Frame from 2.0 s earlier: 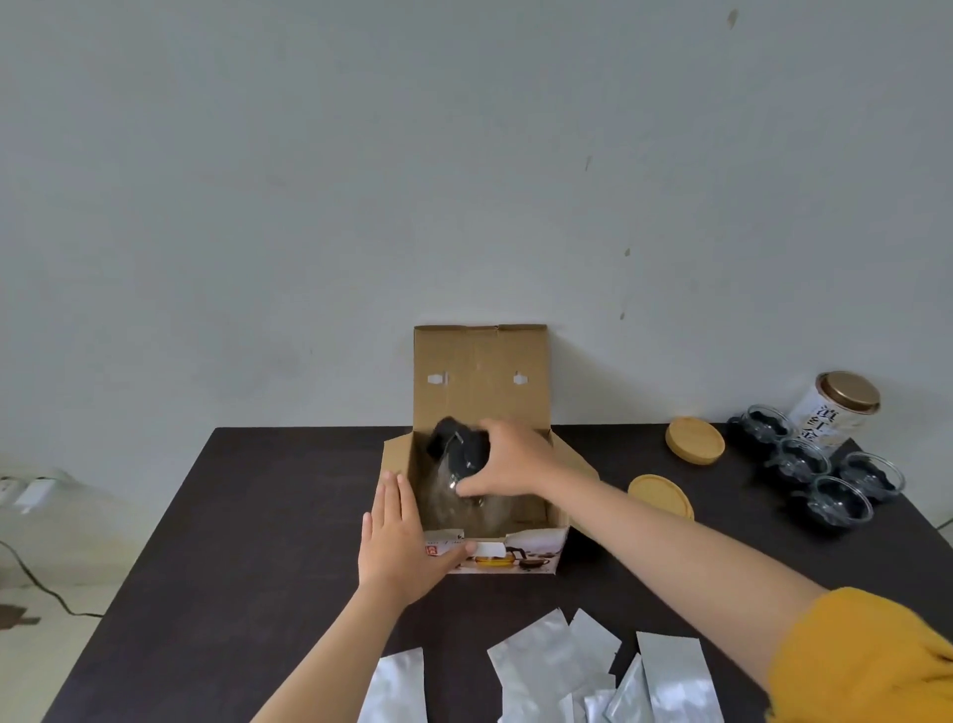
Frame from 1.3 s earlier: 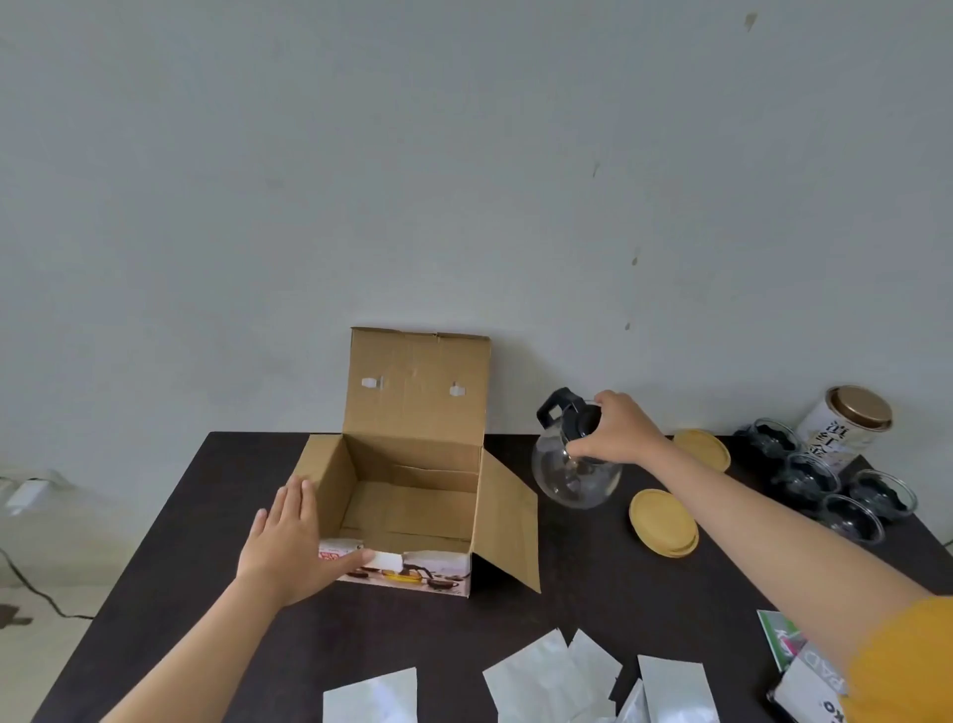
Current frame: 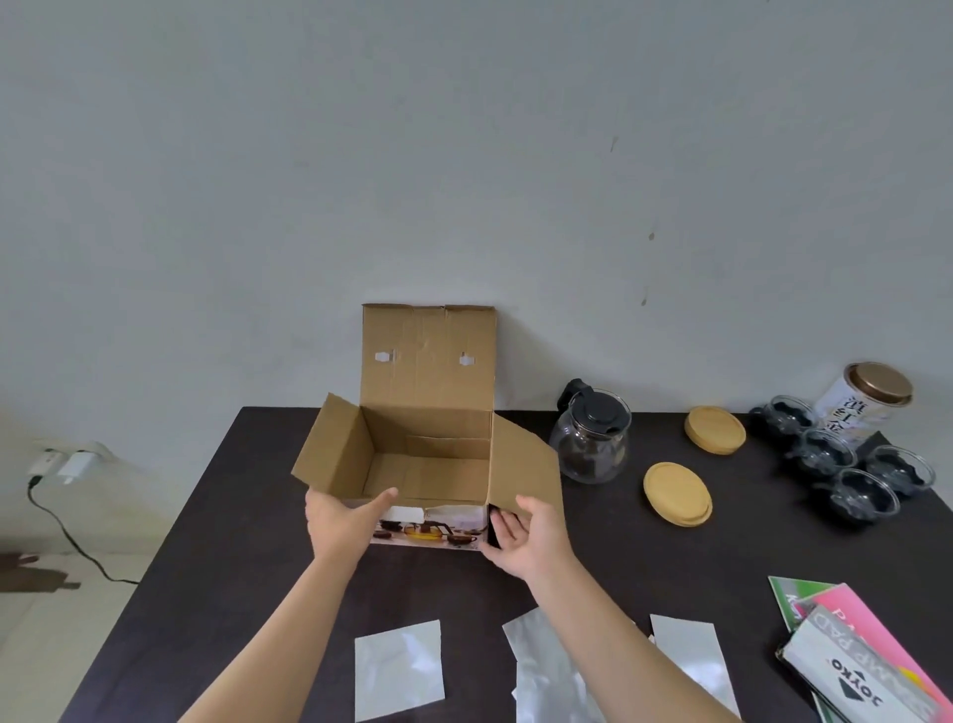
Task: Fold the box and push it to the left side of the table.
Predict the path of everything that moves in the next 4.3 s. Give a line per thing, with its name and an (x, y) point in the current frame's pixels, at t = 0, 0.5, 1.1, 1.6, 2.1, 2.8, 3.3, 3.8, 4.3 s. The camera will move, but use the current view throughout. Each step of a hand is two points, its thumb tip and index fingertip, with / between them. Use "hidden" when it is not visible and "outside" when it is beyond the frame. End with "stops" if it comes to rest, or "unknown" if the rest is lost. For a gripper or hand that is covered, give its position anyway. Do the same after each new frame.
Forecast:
red cardboard box: (427, 470) (420, 483) (417, 484) (415, 481) stops
left hand: (398, 494)/(331, 482) (402, 533)/(334, 476) (397, 539)/(338, 480) (398, 536)/(339, 481) (392, 532)/(320, 475) (354, 508)/(327, 493) (350, 503)/(314, 493) (363, 526)/(365, 479) (375, 520)/(366, 480)
right hand: (507, 499)/(498, 503) (462, 499)/(484, 484) (464, 432)/(483, 415) (452, 390)/(493, 363) (439, 528)/(469, 421) (448, 512)/(458, 451) (446, 513)/(460, 458) (431, 540)/(423, 522) (419, 535)/(417, 522)

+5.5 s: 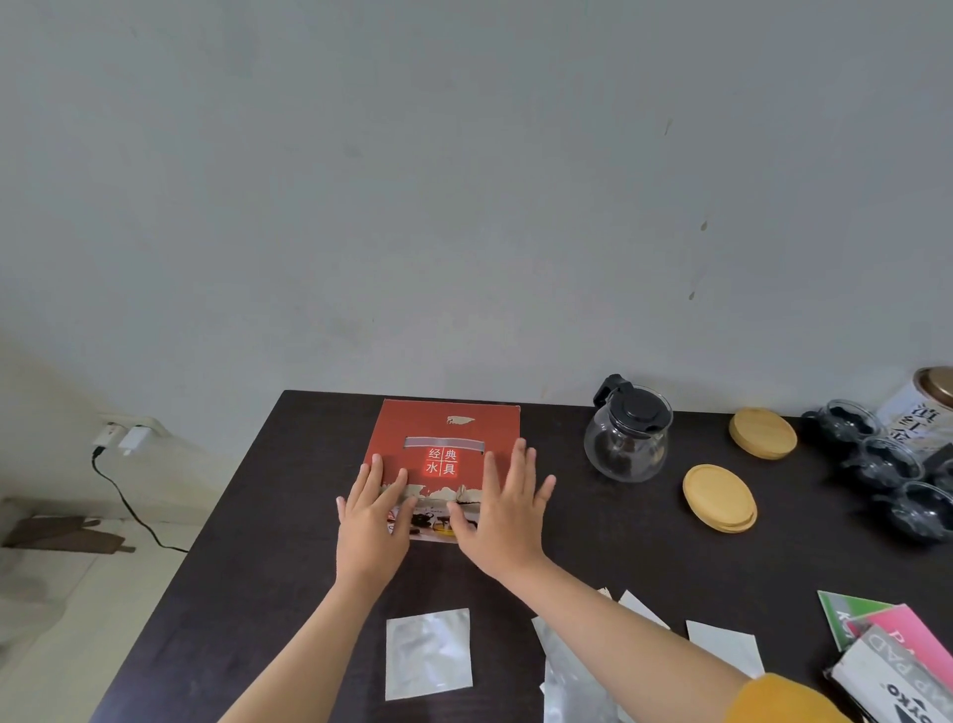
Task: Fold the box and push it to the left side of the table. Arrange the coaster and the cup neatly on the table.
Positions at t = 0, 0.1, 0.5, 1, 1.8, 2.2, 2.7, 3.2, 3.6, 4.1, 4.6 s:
red cardboard box: (444, 467) (445, 466) (463, 446) (489, 405) (479, 405) stops
round wooden coaster: (719, 495) (719, 495) (719, 495) (719, 495) (719, 495) (716, 491) (702, 491) (789, 495) (792, 505) stops
round wooden coaster: (762, 431) (762, 431) (762, 431) (762, 431) (762, 431) (762, 431) (762, 431) (762, 431) (762, 431) (756, 428) (714, 427)
left hand: (413, 501)/(403, 470) (413, 505)/(404, 474) (427, 486)/(426, 453) (468, 438)/(456, 401) (609, 527)/(571, 489) (664, 509)/(615, 488) stops
right hand: (451, 506)/(488, 466) (451, 502)/(497, 470) (476, 481)/(521, 433) (514, 432)/(539, 384) (655, 510)/(648, 473) (708, 527)/(718, 461) (694, 514)/(708, 454) (775, 512)/(796, 456) (775, 502)/(796, 457) (739, 438)/(769, 409) (699, 442)/(719, 410)

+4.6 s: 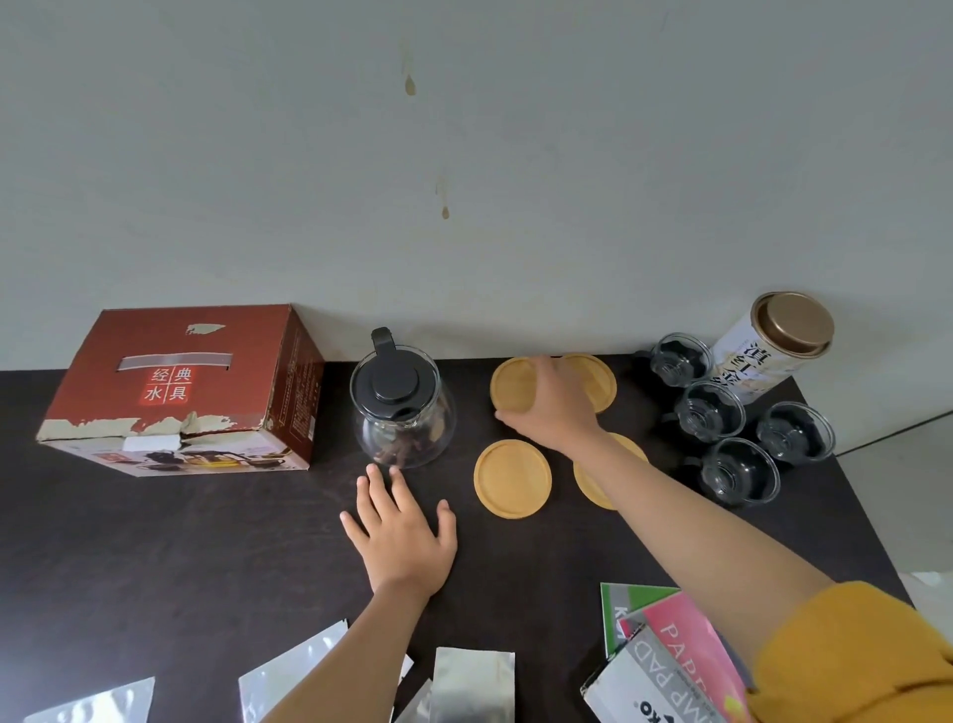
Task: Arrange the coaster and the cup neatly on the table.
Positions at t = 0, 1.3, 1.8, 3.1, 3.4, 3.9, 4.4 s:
round wooden coaster: (520, 386) (502, 403) stops
glass cup with black handle: (679, 361) (670, 356) (660, 346) (504, 388) stops
glass cup with black handle: (709, 413) (709, 413) (709, 413) hidden (702, 410) (627, 367) (589, 371)
right hand: (495, 409)/(528, 362) (652, 380)/(699, 345) (640, 370)/(686, 331) (660, 430)/(688, 379) (695, 436)/(714, 385) (607, 391)/(634, 340) (576, 390)/(596, 340)

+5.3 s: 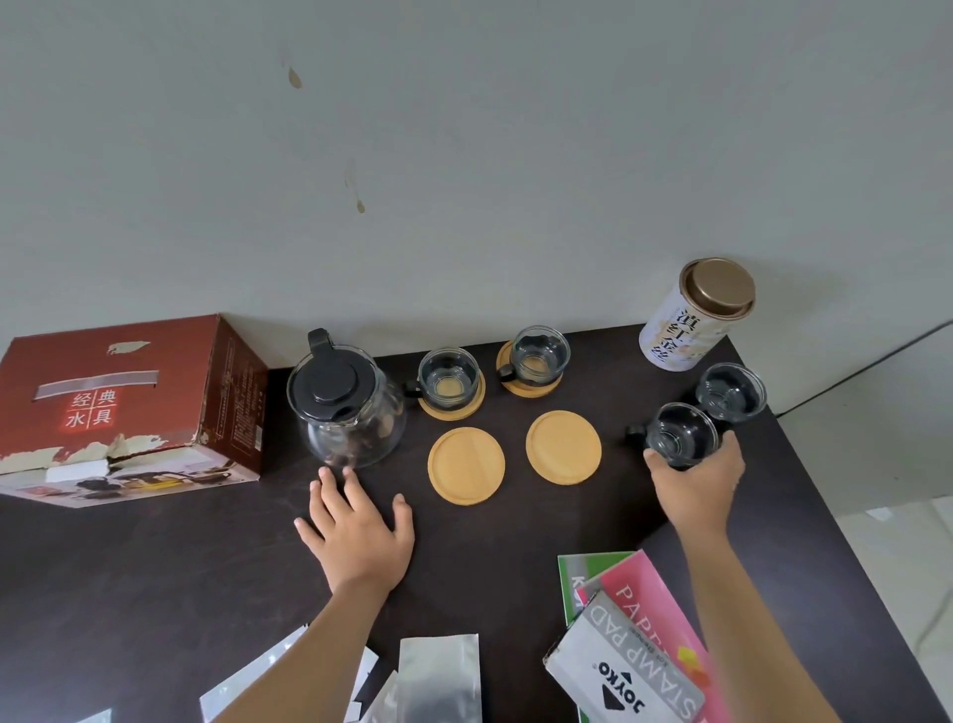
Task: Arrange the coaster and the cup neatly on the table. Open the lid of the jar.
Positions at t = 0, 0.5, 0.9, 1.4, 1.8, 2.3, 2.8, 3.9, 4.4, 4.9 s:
glass cup with black handle: (681, 435) (650, 434) (510, 453) (469, 460) stops
glass cup with black handle: (730, 394) (730, 394) (730, 394) (730, 394) (730, 394) (731, 391) (670, 408) (567, 437) stops
left hand: (398, 499)/(350, 481) (397, 500)/(350, 480) (397, 499)/(349, 479) (397, 500)/(349, 480) (396, 499)/(349, 479) (397, 501)/(350, 481) (397, 501)/(350, 482) (398, 501)/(351, 481) (397, 502)/(351, 484) (577, 430)/(552, 394)
right hand: (641, 453)/(699, 432) (614, 445)/(665, 431) (478, 477)/(529, 438) (435, 492)/(502, 438) (580, 435)/(631, 427) (687, 379)/(763, 404) (633, 395)/(689, 400) (522, 428)/(601, 423) (536, 445)/(616, 435) (694, 347)/(716, 336)

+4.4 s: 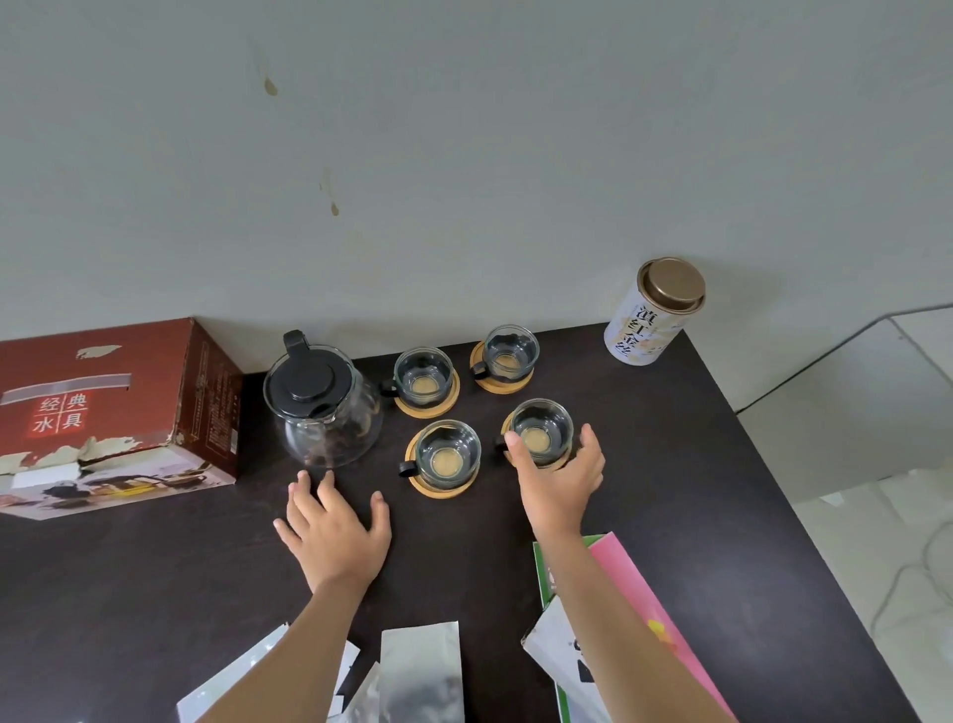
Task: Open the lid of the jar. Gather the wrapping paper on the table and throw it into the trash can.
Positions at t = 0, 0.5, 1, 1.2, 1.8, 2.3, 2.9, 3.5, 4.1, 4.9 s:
white tea tin: (651, 315) (651, 315) (649, 313) (651, 313) (611, 322) (604, 323) stops
round bronze tin lid: (673, 283) (673, 283) (666, 280) (668, 281) (636, 404) (606, 418) stops
bunch of silver foil wrappers: (405, 677) (405, 677) (405, 677) (405, 677) (405, 677) (405, 677) (405, 677) (405, 677) outside outside
left hand: (376, 500)/(329, 485) (547, 419)/(523, 385) (668, 327)/(634, 282) (666, 317)/(640, 281) (633, 337)/(598, 284) (630, 341)/(588, 290) (626, 360)/(559, 321) (321, 625)/(302, 605) outside outside
right hand: (510, 436)/(585, 425) (652, 338)/(671, 327) (644, 281)/(671, 264) (649, 280)/(673, 264) (614, 417)/(650, 388) (583, 427)/(625, 398) (588, 427)/(640, 388) (436, 660)/(471, 590) outside outside

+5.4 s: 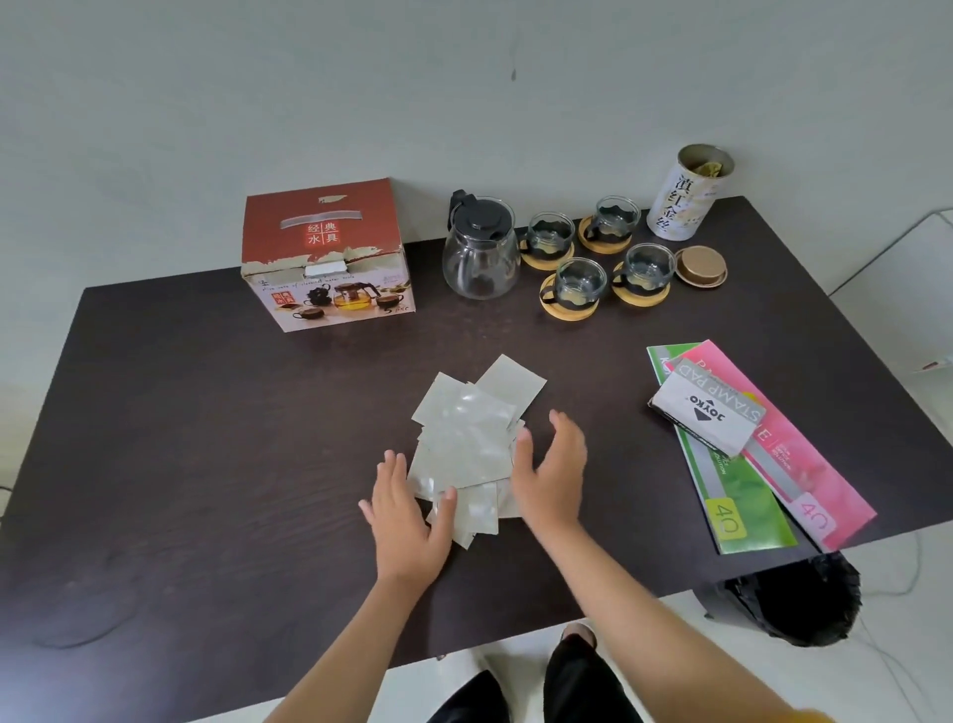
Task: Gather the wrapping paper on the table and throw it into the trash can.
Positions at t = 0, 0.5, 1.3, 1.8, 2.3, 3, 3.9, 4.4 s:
bunch of silver foil wrappers: (472, 444) (462, 466) (465, 497) (463, 490) (451, 501) (473, 495) (804, 602) (764, 621)
left hand: (450, 490)/(395, 454) (489, 542)/(413, 472) (491, 544)/(413, 472) (483, 549)/(382, 457) (439, 525)/(403, 468) (483, 508)/(465, 486) outside (908, 608)/(892, 612)
right hand: (526, 432)/(556, 411) (456, 435)/(472, 401) (462, 476)/(472, 428) (475, 493)/(521, 444) (444, 527)/(484, 477) (487, 513)/(501, 479) outside (912, 622)/(914, 639)

